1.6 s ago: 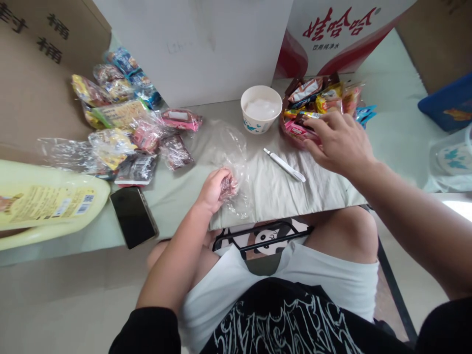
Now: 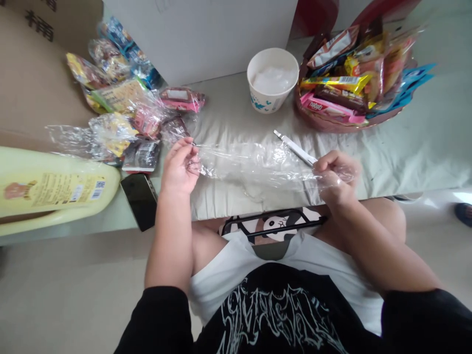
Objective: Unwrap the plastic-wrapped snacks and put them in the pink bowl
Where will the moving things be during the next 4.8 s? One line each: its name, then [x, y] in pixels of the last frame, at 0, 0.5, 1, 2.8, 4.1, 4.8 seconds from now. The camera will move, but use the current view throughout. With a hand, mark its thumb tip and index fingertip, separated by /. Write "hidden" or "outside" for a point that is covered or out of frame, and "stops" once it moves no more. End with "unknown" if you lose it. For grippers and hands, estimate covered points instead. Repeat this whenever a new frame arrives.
clear plastic wrap sheet: [258, 165] [259, 169] [245, 165] [269, 170] [255, 182] [259, 171]
left hand: [197, 144]/[192, 141] [263, 220]/[273, 193] [199, 158]/[204, 166] [195, 171]/[201, 190] [210, 176]/[210, 183] [202, 166]/[208, 170]
right hand: [317, 170]/[318, 173] [309, 162]/[312, 165] [292, 168]/[294, 170] [310, 191]/[302, 193] [299, 181]/[298, 192] [302, 174]/[307, 176]

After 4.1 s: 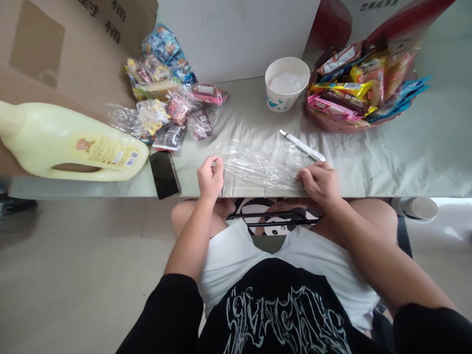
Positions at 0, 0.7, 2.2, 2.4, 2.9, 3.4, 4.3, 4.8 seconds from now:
clear plastic wrap sheet: [260, 167] [264, 157] [261, 155] [261, 151] [259, 153] [260, 158] [259, 168] [255, 182]
left hand: [221, 157]/[221, 164] [218, 143]/[221, 151] [227, 158]/[229, 146] [229, 156]/[230, 140] [220, 160]/[221, 142] [221, 166]/[223, 150] [224, 169]/[223, 151] [230, 183]/[233, 170]
right hand: [299, 170]/[298, 181] [303, 165]/[307, 168] [302, 167]/[295, 157] [300, 166]/[295, 155] [301, 166]/[297, 149] [304, 164]/[299, 151] [299, 188]/[294, 183] [263, 180]/[258, 149]

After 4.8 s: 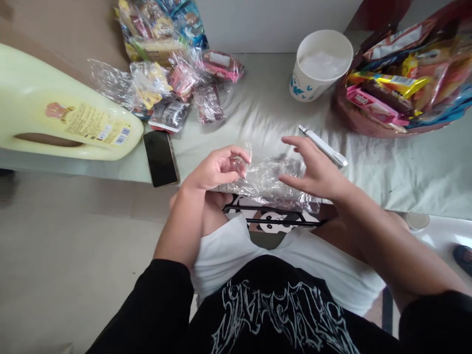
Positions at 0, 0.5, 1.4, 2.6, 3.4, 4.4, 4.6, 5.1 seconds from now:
clear plastic wrap sheet: [271, 183] [296, 175] [293, 129] [286, 153] [280, 142] [279, 138] [283, 137] [285, 139]
left hand: [242, 180]/[247, 165] [275, 183]/[292, 155] [287, 135]/[284, 147] [275, 131]/[278, 129] [275, 132]/[274, 130] [268, 122]/[262, 115] [278, 125]/[278, 124] [275, 131]/[270, 132]

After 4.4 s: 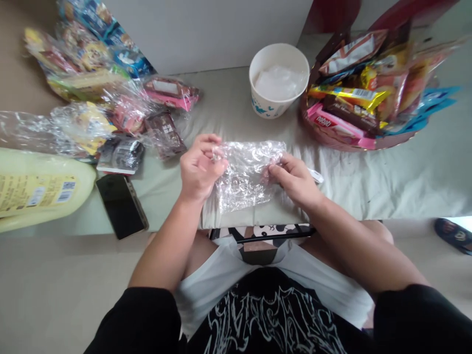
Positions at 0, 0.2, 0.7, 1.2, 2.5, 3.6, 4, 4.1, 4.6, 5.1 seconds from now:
left hand: [229, 163]/[223, 152] [241, 163]/[245, 155] [239, 169]/[236, 168] [225, 158]/[231, 171] [257, 181]/[256, 167] [283, 83]/[286, 76] unknown
right hand: [265, 166]/[267, 172] [268, 162]/[271, 169] [263, 169]/[269, 174] [289, 161]/[278, 181] [258, 191]/[262, 194] [268, 184]/[253, 175] [276, 178]/[258, 174] [276, 177]/[257, 174] [276, 182]/[263, 183] [274, 182]/[262, 182]

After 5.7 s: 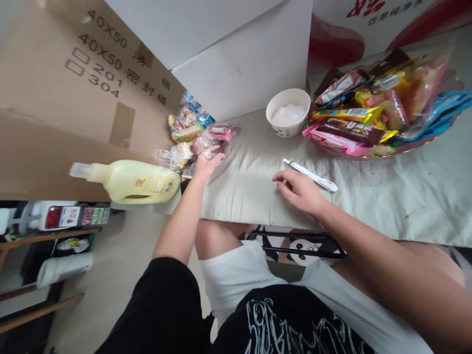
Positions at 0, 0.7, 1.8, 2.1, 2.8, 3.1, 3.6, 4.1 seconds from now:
plastic-wrapped brown and red snack bundle: [218, 154] [257, 169] [256, 168] [254, 176] [263, 174] [264, 176] stops
left hand: [221, 155]/[220, 148] [252, 152]/[270, 163] [252, 163]/[245, 156] [254, 162]/[256, 158] [264, 172]/[268, 173] [265, 176]/[265, 181] [264, 170]/[267, 183] [265, 183]/[264, 183]
right hand: [279, 184]/[272, 184] [269, 180]/[274, 154] [277, 187]/[271, 178] [279, 195]/[258, 191] [268, 186]/[267, 190] [269, 184]/[268, 188] [268, 194]/[269, 194] [267, 203]/[269, 203]

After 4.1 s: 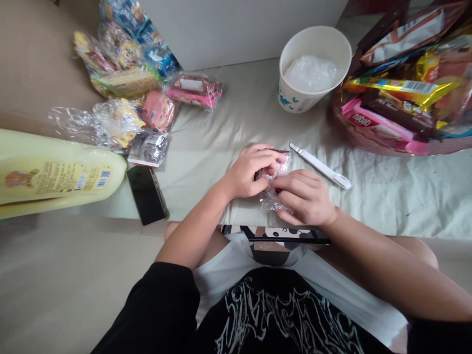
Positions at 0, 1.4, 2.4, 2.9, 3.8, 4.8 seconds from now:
plastic-wrapped brown and red snack bundle: [274, 175] [275, 170] [287, 157] [258, 138] [270, 147] [271, 148]
white utility knife: [322, 166] [322, 166] [322, 166] [312, 159] [293, 163] [288, 162]
left hand: [268, 179]/[269, 179] [269, 172]/[278, 157] [285, 172]/[274, 139] [257, 149]/[243, 123] [274, 159]/[261, 137] [271, 157]/[261, 142]
right hand: [275, 207]/[276, 207] [279, 175]/[281, 155] [283, 172]/[302, 140] [315, 165]/[316, 157] [294, 171]/[289, 172] [287, 172]/[292, 189]

